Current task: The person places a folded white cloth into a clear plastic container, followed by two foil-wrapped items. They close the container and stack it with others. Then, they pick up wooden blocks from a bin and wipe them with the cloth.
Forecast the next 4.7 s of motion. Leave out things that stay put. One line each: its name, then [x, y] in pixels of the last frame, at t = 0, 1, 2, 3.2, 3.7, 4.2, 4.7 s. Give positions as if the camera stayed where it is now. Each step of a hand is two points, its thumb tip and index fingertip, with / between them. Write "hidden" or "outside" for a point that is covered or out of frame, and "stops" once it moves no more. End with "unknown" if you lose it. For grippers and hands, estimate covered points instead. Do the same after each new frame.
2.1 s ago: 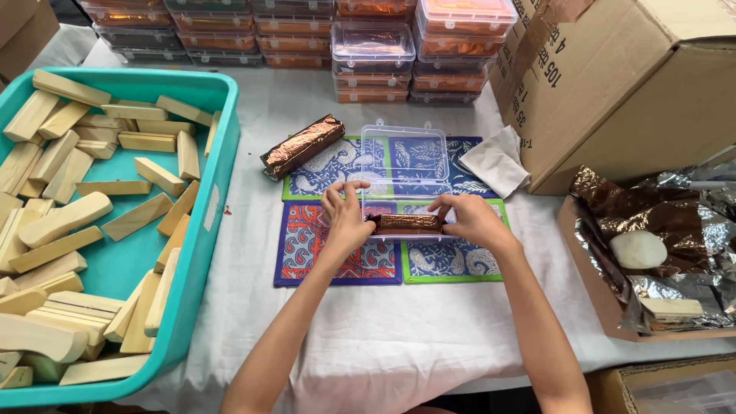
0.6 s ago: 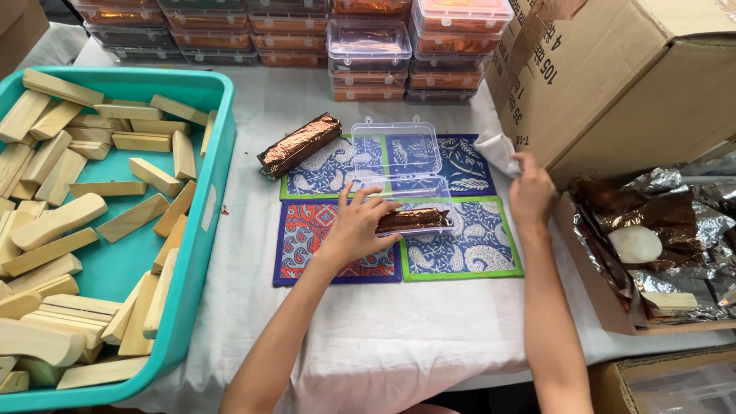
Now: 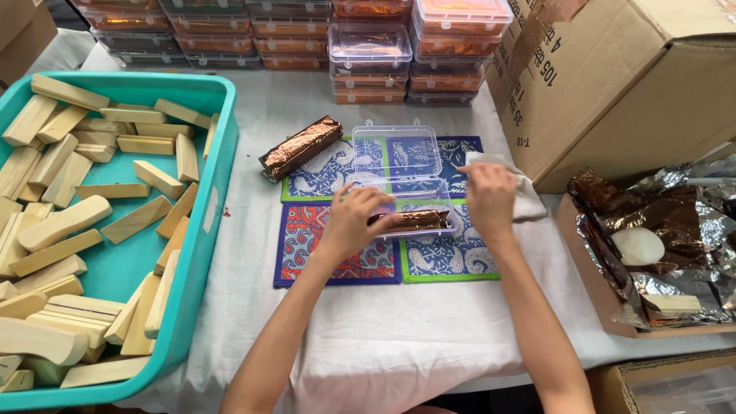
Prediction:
copper foil-wrapped bar: [300, 147] [308, 141] [404, 160] [405, 189] [403, 194] stops
left hand: [400, 225]/[391, 203] [307, 160]/[285, 128] [396, 176]/[364, 160] [394, 190]/[385, 158] [389, 189]/[386, 179] [386, 189]/[380, 182] [379, 188]/[372, 186]
right hand: [476, 178]/[467, 169] [440, 184]/[437, 177] [424, 185]/[418, 166] [425, 196]/[421, 181] [423, 193]/[421, 184] [417, 195]/[413, 184] [416, 189]/[414, 170]

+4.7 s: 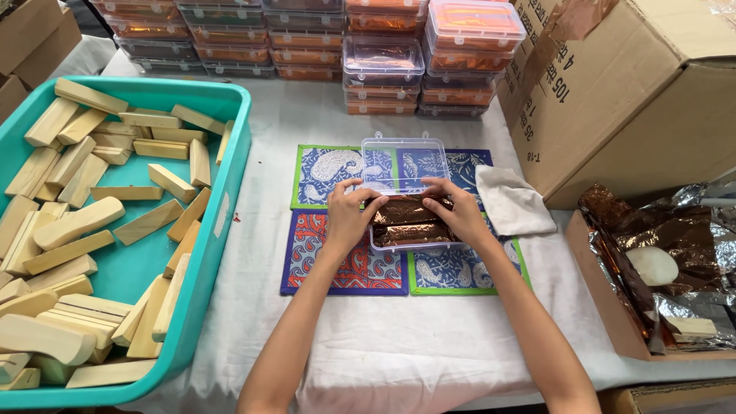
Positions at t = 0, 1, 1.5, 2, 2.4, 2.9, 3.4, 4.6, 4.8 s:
left hand: [386, 201]/[379, 199] [391, 213]/[388, 200] [381, 205]/[381, 192] [377, 209]/[381, 186] [378, 218]/[380, 189] [375, 213]/[374, 204] [376, 195]/[357, 177] [387, 212]/[380, 201] [386, 212]/[379, 201]
right hand: [423, 203]/[422, 184] [442, 208]/[436, 199] [450, 208]/[433, 186] [445, 212]/[438, 190] [447, 218]/[437, 185] [448, 210]/[443, 196] [449, 191]/[453, 174] [443, 204]/[437, 193] [444, 207]/[439, 187]

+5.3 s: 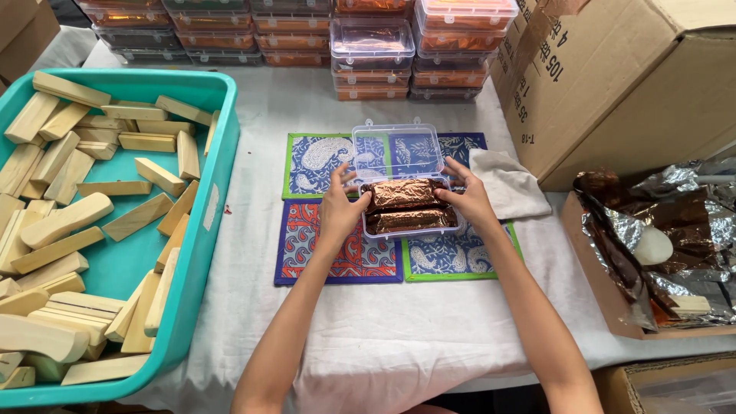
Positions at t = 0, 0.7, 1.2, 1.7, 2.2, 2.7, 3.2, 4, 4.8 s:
left hand: [369, 194]/[345, 167] [375, 185]/[359, 163] [376, 192]/[363, 174] [363, 192]/[363, 175] [370, 192]/[362, 173] [362, 187]/[353, 163] [381, 203]/[365, 168] [381, 202]/[371, 170] [435, 236]/[425, 209]
right hand: [435, 194]/[447, 155] [437, 195]/[449, 159] [447, 186]/[452, 171] [456, 184]/[452, 174] [450, 184]/[447, 175] [441, 185]/[442, 165] [428, 189]/[420, 171] [418, 201]/[415, 176] [424, 199]/[420, 175]

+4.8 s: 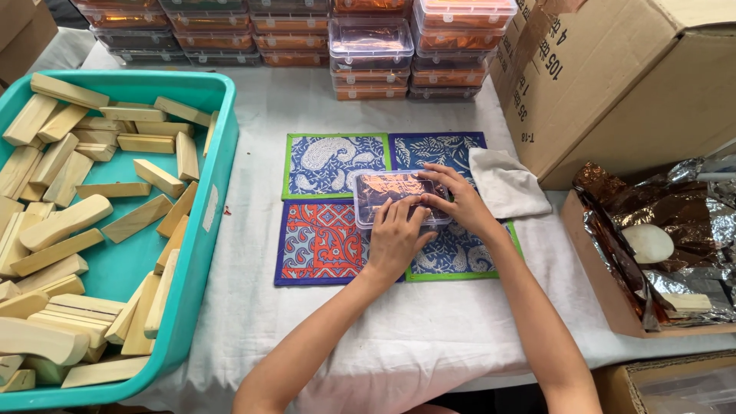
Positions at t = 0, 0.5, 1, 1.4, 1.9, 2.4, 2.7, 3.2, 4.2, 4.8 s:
white cloth: [508, 184] [508, 184] [508, 184] [508, 184] [508, 184] [509, 183] [510, 183] [466, 146] [396, 200] [395, 208]
left hand: [435, 235]/[424, 209] [433, 232]/[424, 210] [427, 225]/[422, 209] [397, 240]/[418, 209] [378, 232]/[409, 212] [360, 172]/[366, 166] [361, 173]/[366, 167] [360, 173]/[365, 167] [354, 182]/[344, 160] [347, 183]/[340, 158]
right hand: [423, 199]/[419, 175] [423, 198]/[419, 174] [423, 198]/[419, 174] [422, 197]/[419, 173] [422, 198]/[419, 175] [462, 183]/[484, 163] [482, 182]/[484, 171] [481, 149]/[484, 134] [390, 193]/[382, 164] [384, 213]/[385, 179]

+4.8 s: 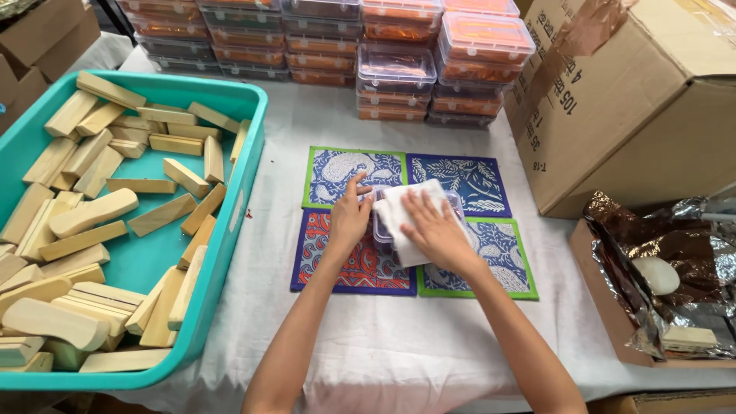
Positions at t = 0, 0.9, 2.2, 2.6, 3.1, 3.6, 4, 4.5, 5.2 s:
clear plastic container with hinged lid: [416, 215] [418, 214] [440, 218] [434, 215] [419, 200] [433, 221] [423, 222] [418, 206] [437, 207]
white cloth: [416, 221] [425, 206] [412, 202] [443, 207] [461, 186] [468, 182] [434, 189] [404, 210] [478, 180]
left hand: [367, 195]/[362, 170] [390, 190]/[361, 176] [419, 234]/[400, 197] [424, 234]/[395, 198] [406, 193]/[393, 195] [391, 193]/[415, 211] [398, 196]/[410, 211] [375, 190]/[393, 190] [421, 218]/[420, 192]
right hand: [402, 226]/[403, 194] [409, 204]/[419, 175] [390, 190]/[401, 181] [422, 203]/[444, 184] [462, 175]/[456, 173] [475, 172]/[463, 188] [419, 196]/[428, 165] [396, 208]/[408, 176] [493, 172]/[473, 168]

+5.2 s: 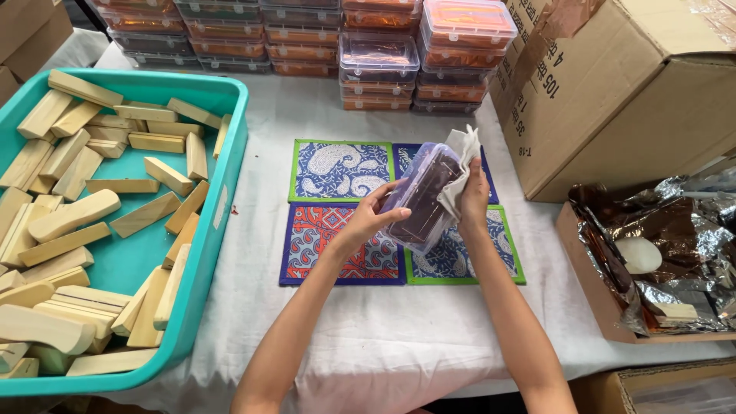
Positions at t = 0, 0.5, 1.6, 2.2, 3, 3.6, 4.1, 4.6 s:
clear plastic container with hinged lid: [422, 198] [427, 202] [407, 190] [373, 174] [426, 194] [416, 200] [418, 205] [403, 198]
copper foil-wrapped bar: hidden hidden hidden hidden hidden hidden [413, 194] [401, 185]
copper foil-wrapped bar: hidden hidden hidden hidden hidden hidden [422, 216] [402, 208]
white cloth: [461, 169] [471, 168] [445, 171] [389, 206] [463, 169] [452, 171] [485, 174] [489, 195]
left hand: [405, 209]/[404, 183] [410, 213]/[407, 186] [426, 236]/[374, 162] [361, 180]/[382, 176] [425, 244]/[401, 163] [417, 245]/[422, 181] [411, 250]/[400, 186] [370, 195]/[355, 184]
right hand: [476, 160]/[457, 157] [486, 158]/[463, 168] [459, 168]/[432, 158] [400, 199]/[392, 185] [472, 167]/[443, 158] [445, 174]/[444, 165] [487, 172]/[496, 153] [422, 192]/[432, 176]

